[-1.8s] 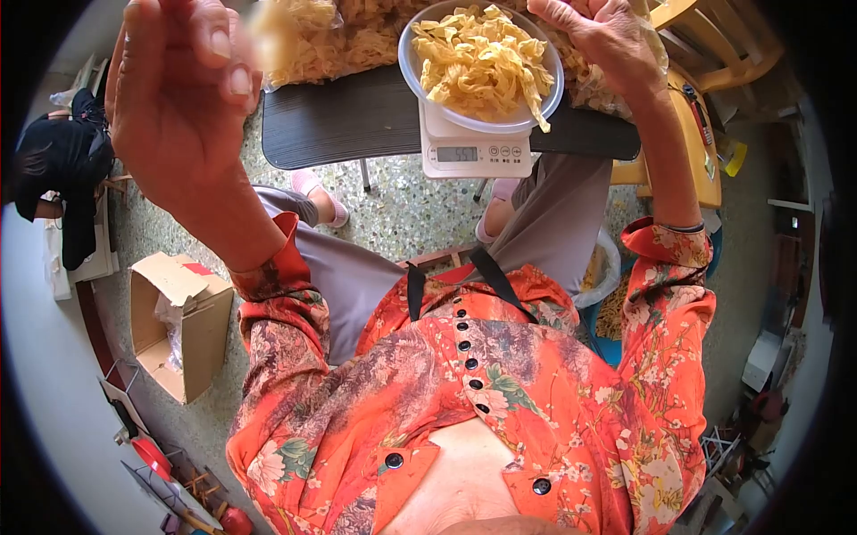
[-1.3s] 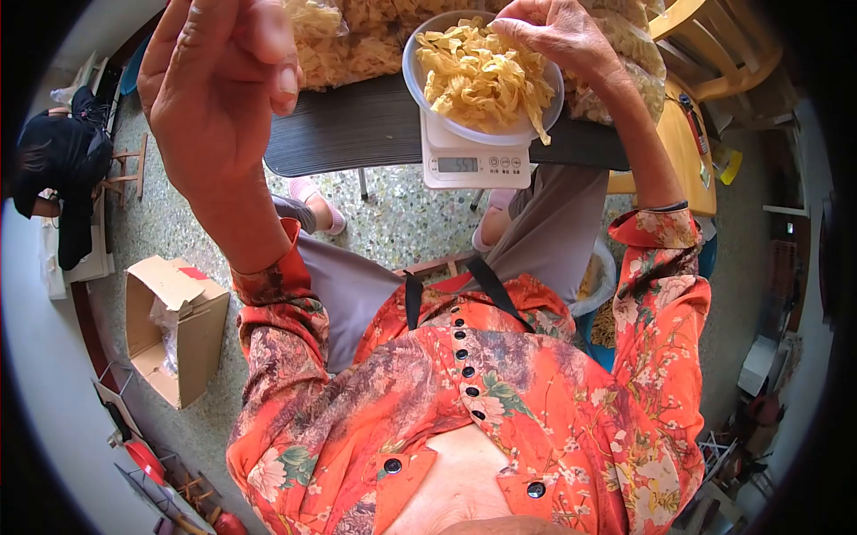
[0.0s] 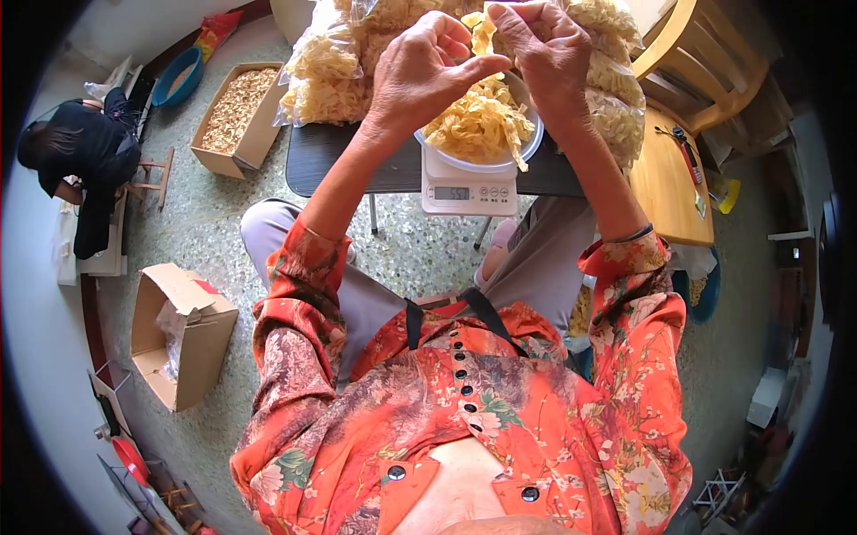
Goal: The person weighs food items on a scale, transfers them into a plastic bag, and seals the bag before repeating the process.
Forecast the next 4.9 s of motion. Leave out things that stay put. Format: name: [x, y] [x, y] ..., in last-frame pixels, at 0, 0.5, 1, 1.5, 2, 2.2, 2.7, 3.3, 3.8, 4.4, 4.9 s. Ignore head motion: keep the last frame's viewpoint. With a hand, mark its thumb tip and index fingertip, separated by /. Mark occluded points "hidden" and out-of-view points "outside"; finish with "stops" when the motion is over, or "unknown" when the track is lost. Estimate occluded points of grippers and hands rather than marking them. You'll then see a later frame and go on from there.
handful of dried yellow food strips: [482, 32] hidden hidden hidden [497, 39] [511, 41] hidden hidden hidden hidden hidden
left hand: [492, 63]/[458, 38] [488, 45]/[482, 44] [483, 37]/[478, 44] [467, 57]/[461, 57] [465, 38]/[465, 40] [489, 58]/[487, 53] [452, 20]/[464, 20] [462, 38]/[472, 37] [435, 15]/outside [431, 6]/[461, 0] [416, 10]/[439, 19]
right hand: [501, 4]/[500, 16] [526, 14]/[516, 18] [484, 27]/[484, 32] [506, 40]/[507, 40] [510, 37]/[499, 35] [513, 34]/[502, 28] [543, 13]/[524, 26] [545, 13]/[533, 17] [456, 11]/[455, 7] [438, 23]/outside outside

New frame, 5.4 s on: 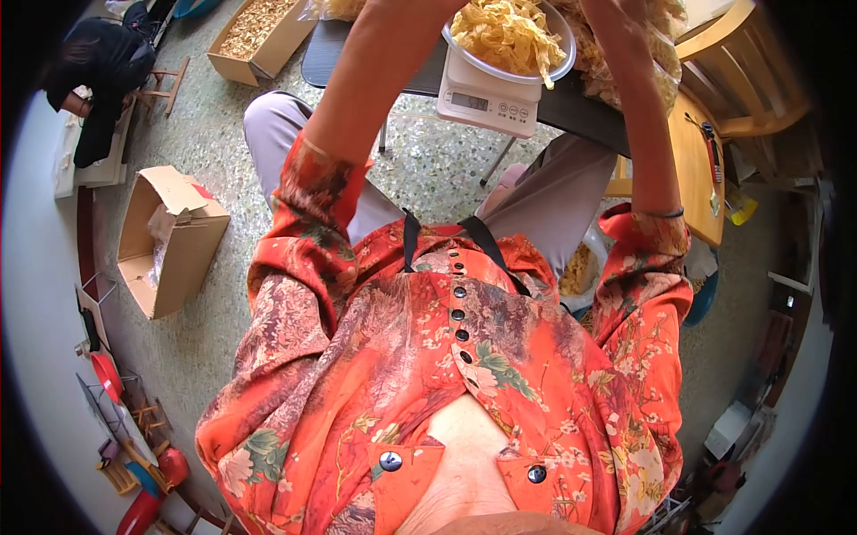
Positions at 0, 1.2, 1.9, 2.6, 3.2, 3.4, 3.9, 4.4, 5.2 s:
handful of dried yellow food strips: hidden [368, 2] outside [425, 12] [468, 36] [467, 32] [437, 9] [417, 3] [414, 1]
long dried yellow food strip: [544, 70] [544, 70] [544, 70] [544, 70] [544, 70] [544, 70] [544, 70] [544, 70] [578, 35]
right hand: outside [546, 36]/[553, 25] [522, 9]/[539, 8] outside outside outside [575, 8]/[573, 0] [554, 88]/[571, 62] [592, 45]/[595, 39]

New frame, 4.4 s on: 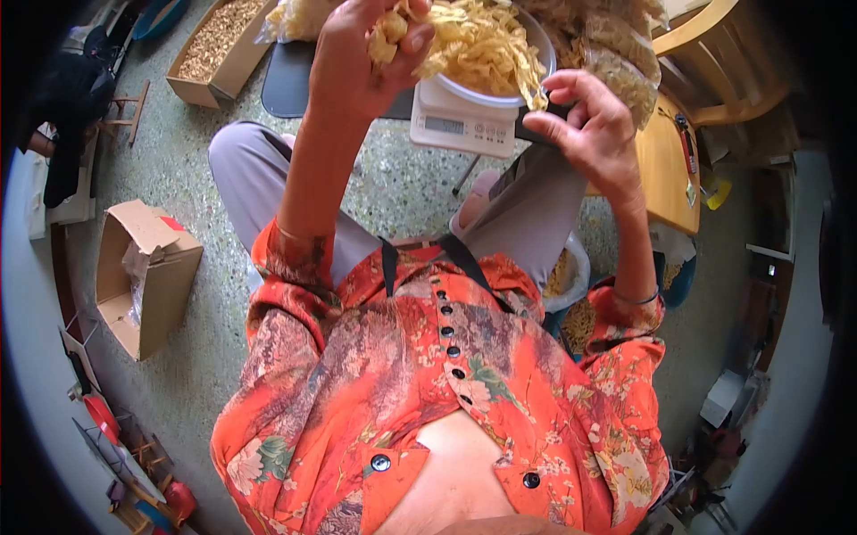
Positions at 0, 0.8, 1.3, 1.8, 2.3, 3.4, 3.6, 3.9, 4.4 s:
handful of dried yellow food strips: [388, 35] [385, 32] [381, 27] [443, 65] [447, 73] [356, 52] [360, 52] [361, 52] [490, 99]
long dried yellow food strip: [533, 91] [558, 59] [564, 47] [550, 5] hidden hidden hidden hidden hidden
left hand: outside/[404, 7] outside/[391, 5] outside [469, 2]/[492, 24] [478, 2]/[487, 15] outside outside outside [548, 124]/[556, 133]
right hand: [532, 115]/[549, 85] [573, 69]/[575, 61] [581, 56]/[582, 48] [575, 17]/[580, 3] [493, 33]/[498, 3] [547, 38]/[550, 36] [545, 38]/[548, 36] [547, 39]/[553, 38] [621, 191]/[589, 131]

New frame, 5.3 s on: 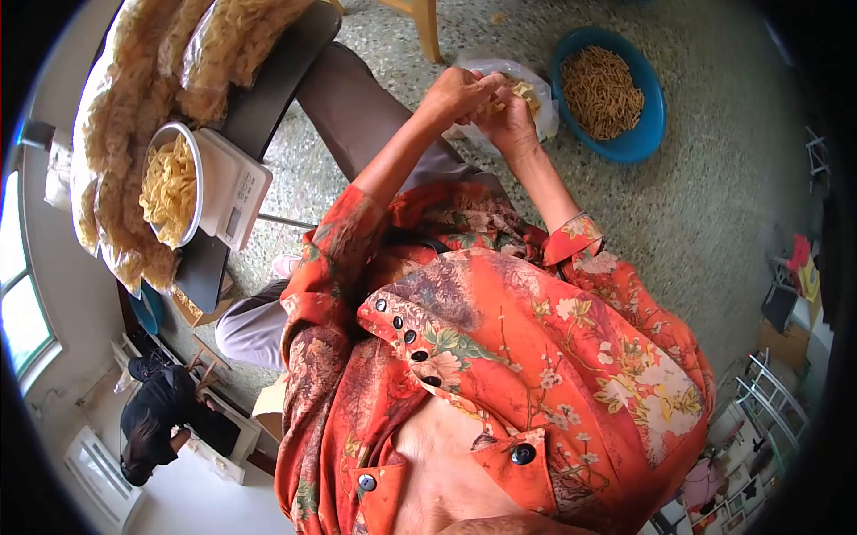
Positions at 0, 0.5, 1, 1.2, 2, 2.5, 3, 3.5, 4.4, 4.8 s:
white plastic shopping bag: hidden hidden hidden hidden [339, 344] [362, 313] [359, 309] [368, 314] [369, 314] [369, 322]
left hand: [506, 77]/[484, 105] [485, 62]/[483, 69] [387, 223]/[393, 208] [283, 289]/[293, 273] [334, 383]/[342, 373] [375, 335]/[380, 331] [366, 313]/[358, 307] [378, 310]/[369, 312] [374, 323]/[374, 322] [368, 337]/[368, 337]
right hand: [498, 78]/[482, 72] [518, 83]/[495, 82] [468, 69]/[465, 82] [329, 108]/[349, 131] [323, 183]/[331, 184] [338, 179]/[345, 183] [342, 179]/[350, 183] [352, 178]/[361, 181] [351, 180]/[360, 183] [336, 208]/[344, 213]

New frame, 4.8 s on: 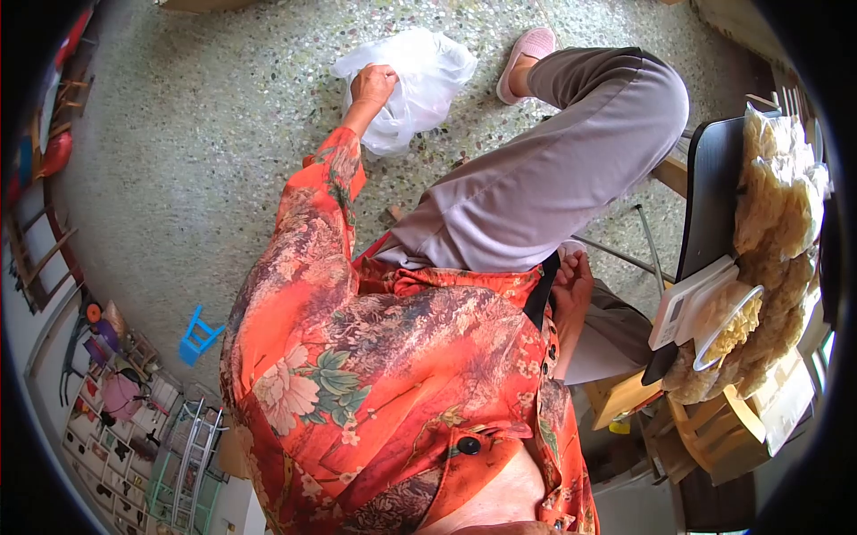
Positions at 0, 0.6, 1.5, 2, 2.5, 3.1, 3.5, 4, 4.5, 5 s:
small clear zip bag: hidden hidden [477, 89] [607, 263] [609, 268] [589, 263] stops
white plastic shopping bag: [408, 84] [403, 92] [454, 144] stops
left hand: [395, 80]/[395, 77] [378, 112]/[378, 112] [486, 106]/[482, 105] [607, 279]/[600, 272] [599, 277]/[632, 252] [597, 275]/[600, 266] [593, 266]/[593, 265] [593, 267]/[597, 266] [594, 268]/[590, 259] [590, 258]/[580, 250]
right hand: [585, 245]/[577, 250] [587, 243]/[580, 246] [586, 240]/[582, 252] [583, 267]/[615, 260] [605, 278]/[605, 273] [584, 269]/[586, 276] [586, 273]/[588, 266] [584, 269]/[586, 263] [582, 264]/[579, 267] [591, 269]/[584, 267]

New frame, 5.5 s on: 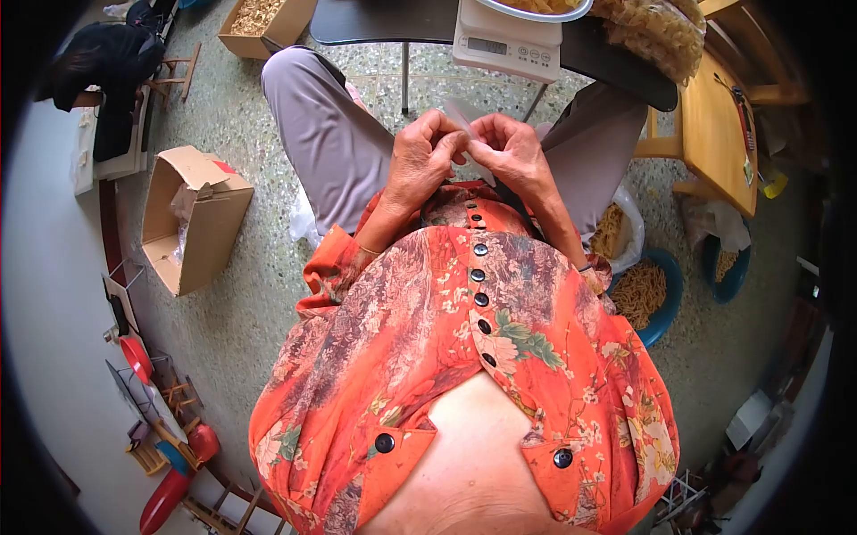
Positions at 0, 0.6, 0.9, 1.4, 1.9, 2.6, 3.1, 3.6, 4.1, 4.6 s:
small clear zip bag: [462, 131] [455, 124] [452, 115] [460, 116] [456, 121] [460, 137] [470, 141] [490, 151] [470, 147] [469, 145]
left hand: [461, 135]/[461, 140] [455, 131]/[453, 132] [457, 132]/[428, 88] [448, 124]/[422, 100] [454, 118]/[453, 126] [445, 116]/[451, 121] [461, 139]/[453, 141] [478, 163]/[479, 136] [471, 191]/[467, 184] [471, 189]/[470, 180]
right hand: [466, 142]/[468, 135] [469, 142]/[474, 138] [474, 139]/[477, 138] [473, 145]/[492, 146] [464, 148]/[479, 149] [476, 130]/[476, 133] [479, 128]/[486, 127] [484, 133]/[485, 127] [493, 129]/[492, 122] [490, 130]/[491, 122]

